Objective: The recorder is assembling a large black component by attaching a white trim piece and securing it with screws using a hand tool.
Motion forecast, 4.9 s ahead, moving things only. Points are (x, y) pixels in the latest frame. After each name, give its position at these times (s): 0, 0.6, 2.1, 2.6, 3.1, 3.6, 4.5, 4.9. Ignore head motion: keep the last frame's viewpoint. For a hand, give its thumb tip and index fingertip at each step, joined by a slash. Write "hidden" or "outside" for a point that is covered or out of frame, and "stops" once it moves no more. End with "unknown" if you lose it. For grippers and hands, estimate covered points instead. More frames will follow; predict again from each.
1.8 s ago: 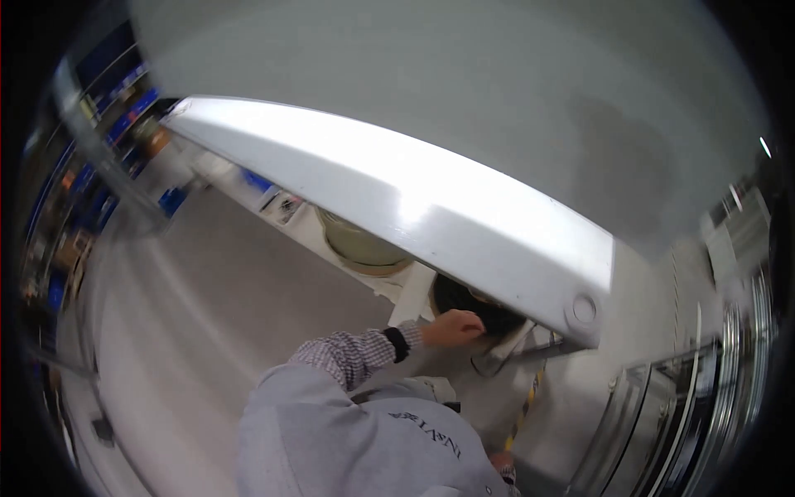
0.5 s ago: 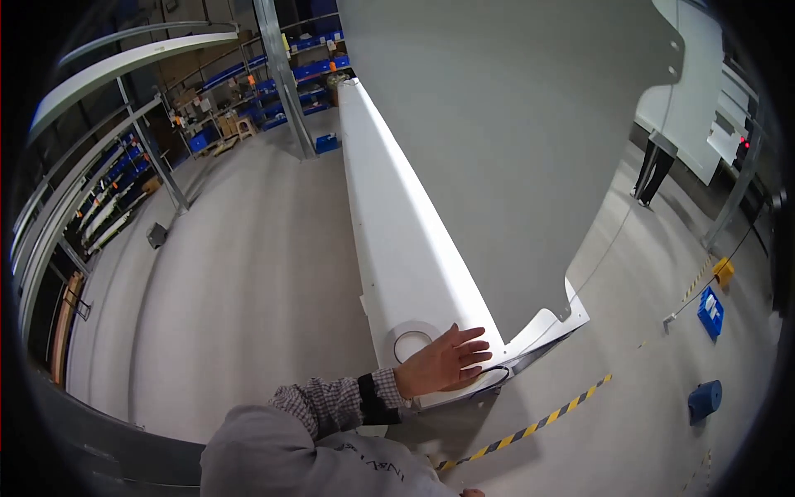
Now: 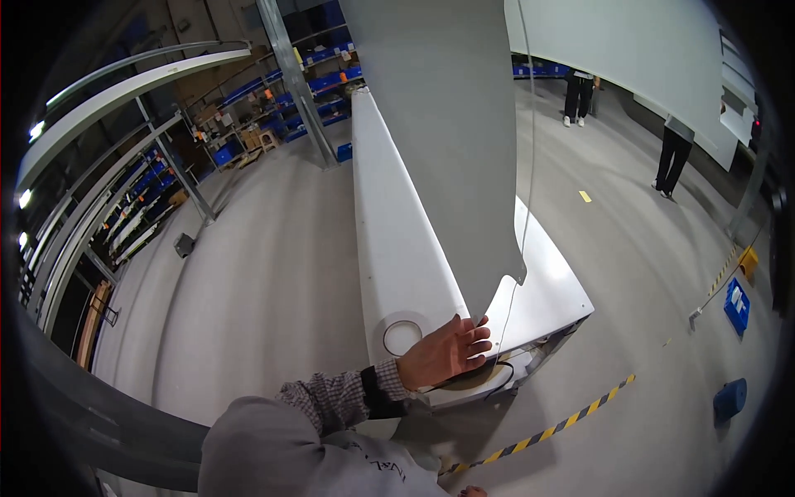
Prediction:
left hand: (456, 315)/(485, 323) (477, 320)/(486, 331) (520, 325)/(522, 338) (505, 327)/(509, 342) (490, 329)/(493, 340) (460, 327)/(462, 342) (452, 328)/(459, 341) (461, 318)/(469, 323)
right hand: (466, 487)/(463, 488) (487, 480)/(483, 482) (476, 489)/(473, 491) (481, 488)/(478, 493) (469, 489)/(468, 494) (471, 482)/(467, 487) (471, 492)/(474, 494) (473, 482)/(470, 485)

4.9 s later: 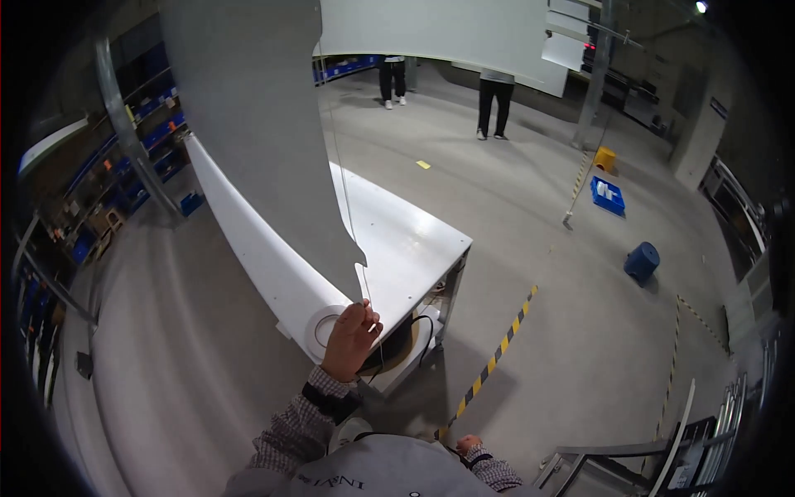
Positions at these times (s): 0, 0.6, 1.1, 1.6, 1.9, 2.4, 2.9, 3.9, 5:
thin black strips: hidden hidden hidden (475, 470) (470, 465) hidden hidden (498, 230) hidden
left hand: (356, 307)/(365, 309) (373, 287)/(377, 294) (355, 278)/(362, 283) (396, 270)/(407, 269) (419, 339)/(428, 351) (475, 349)/(475, 357) (497, 278)/(494, 293) (396, 223)/(377, 222) (269, 170)/(260, 168)
right hand: (457, 442)/(456, 445) (466, 447)/(466, 449) (466, 450)/(465, 454) (476, 489)/(478, 488) (469, 474)/(469, 475) (511, 436)/(510, 439) (553, 351)/(552, 353) (485, 226)/(486, 227) (360, 199)/(363, 200)

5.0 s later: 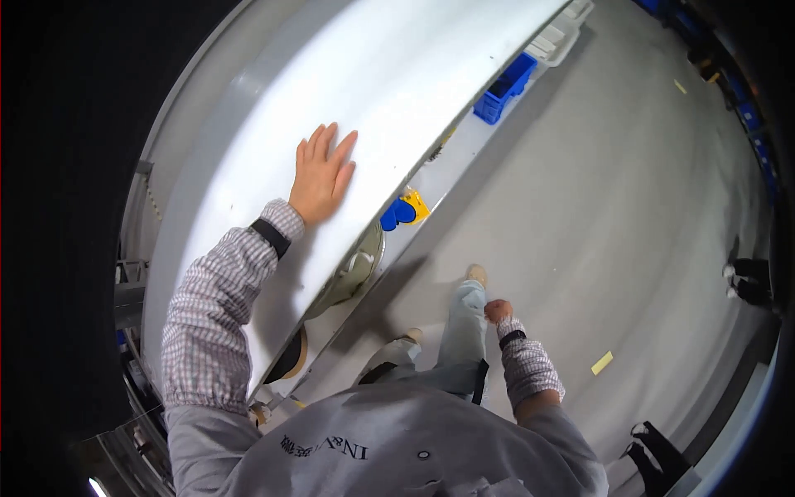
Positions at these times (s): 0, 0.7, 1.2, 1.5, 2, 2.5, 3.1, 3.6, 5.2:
thin black strips: hidden hidden hidden (451, 132) hidden hidden hidden (532, 132) outside
left hand: (339, 169)/(340, 137) (302, 208)/(308, 166) (296, 208)/(302, 165) (296, 205)/(299, 164) (299, 202)/(301, 162) (303, 196)/(304, 157) (298, 199)/(308, 159) (527, 126)/(525, 87) outside/(632, 3)
right hand: (478, 303)/(477, 307) (419, 157)/(419, 155) (435, 143)/(434, 144) (455, 128)/(452, 130) (417, 144)/(421, 145) (424, 140)/(423, 143) (497, 130)/(496, 133) (543, 126)/(539, 130) outside

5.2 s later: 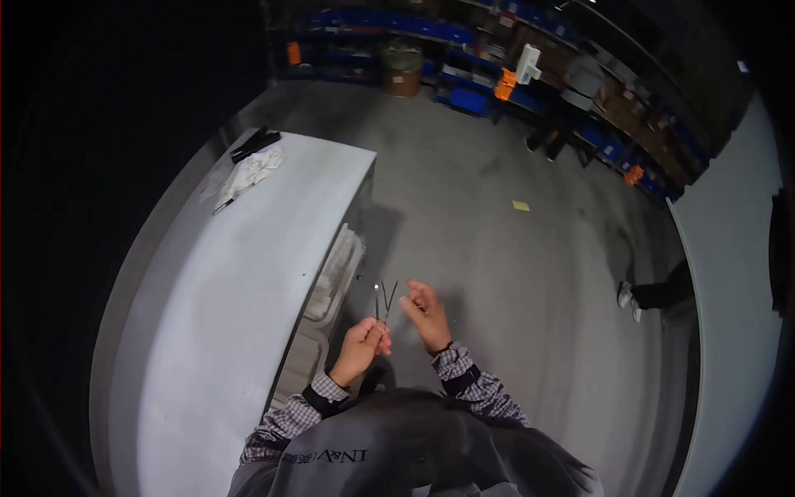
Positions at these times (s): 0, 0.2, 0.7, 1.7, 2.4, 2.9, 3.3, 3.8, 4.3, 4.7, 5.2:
thin black strips: (384, 304) (409, 279) (398, 225) (382, 183) (375, 181) (367, 201) (375, 217) (379, 183) (361, 138) (323, 125) (303, 138)
black plier stapler: (255, 144) (255, 144) (255, 144) (255, 144) (255, 144) (255, 144) (255, 144) (255, 144) (255, 144) (331, 155) (357, 172)
left hand: (386, 329)/(392, 338) (398, 304)/(398, 315) (393, 240)/(398, 249) (374, 212)/(384, 219) (370, 203)/(385, 212) (371, 221)/(377, 231) (370, 228)/(367, 231) (375, 195)/(373, 196) (334, 135)/(334, 135) (330, 151)/(318, 145) (343, 152)/(339, 152)
right hand: (410, 300)/(413, 286) (400, 295)/(396, 298) (394, 225)/(397, 233) (378, 198)/(382, 207) (374, 196)/(380, 204) (375, 180)/(373, 180) (385, 215)/(380, 209) (390, 176)/(385, 175) (371, 133)/(371, 136) (329, 120)/(331, 125) (308, 134)/(315, 133)

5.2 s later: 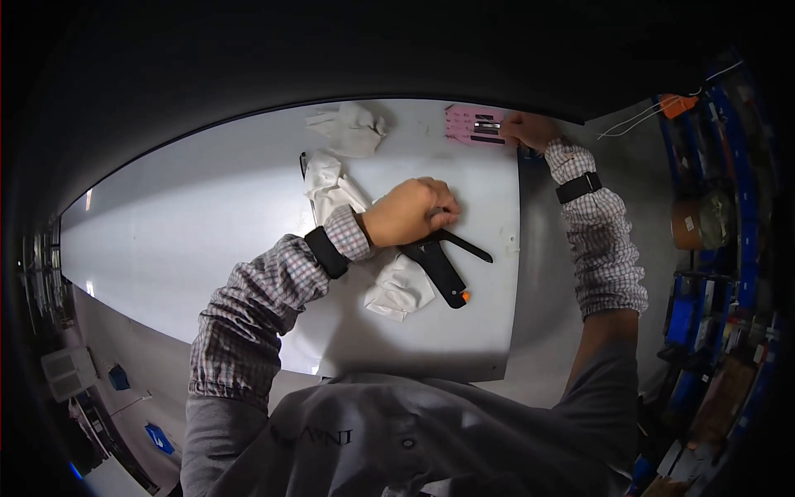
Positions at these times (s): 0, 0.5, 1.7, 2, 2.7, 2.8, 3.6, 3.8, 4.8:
thin black strips: (491, 125) (487, 129) (487, 126) (487, 126) (489, 122) (483, 120) hidden hidden (257, 192)
black plier stapler: (435, 261) (435, 261) (435, 261) (435, 261) (435, 261) (435, 261) (435, 261) (435, 261) (460, 187)
left hand: (452, 223)/(453, 213) (444, 139)/(446, 136) (475, 132)/(477, 129) (477, 132)/(479, 130) (480, 130)/(482, 128) (473, 130)/(475, 125) (419, 224)/(417, 232) (394, 242)/(391, 251) (259, 208)/(263, 215)
right hand: (501, 130)/(510, 140) (498, 138)/(509, 149) (498, 133)/(504, 138) (499, 133)/(507, 138) (501, 130)/(506, 133) (494, 130)/(500, 133) (425, 224)/(441, 227) (405, 241)/(414, 245) (450, 213)/(474, 176)

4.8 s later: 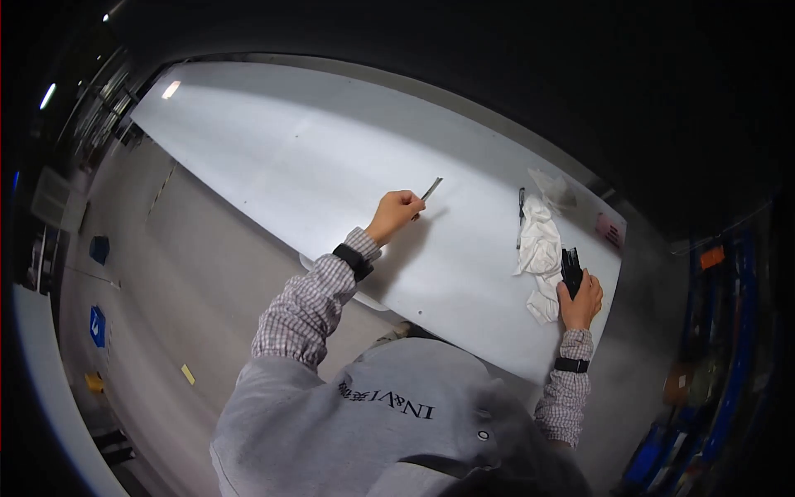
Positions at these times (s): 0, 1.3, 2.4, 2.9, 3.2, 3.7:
thin black strips: (430, 190) hidden (177, 283) (144, 261) (122, 225) (119, 205)
black plier stapler: (573, 273) (395, 310) (161, 269) (137, 231) (131, 203) (132, 158)
left hand: (422, 205)/(420, 212) (314, 338)/(321, 341) (176, 289)/(183, 285) (143, 266)/(149, 264) (121, 232)/(125, 231) (118, 209)/(120, 209)
right hand: (559, 289)/(587, 269) (404, 332)/(384, 310) (180, 281)/(166, 280) (144, 238)/(147, 242) (134, 206)/(137, 210) (134, 165)/(136, 160)

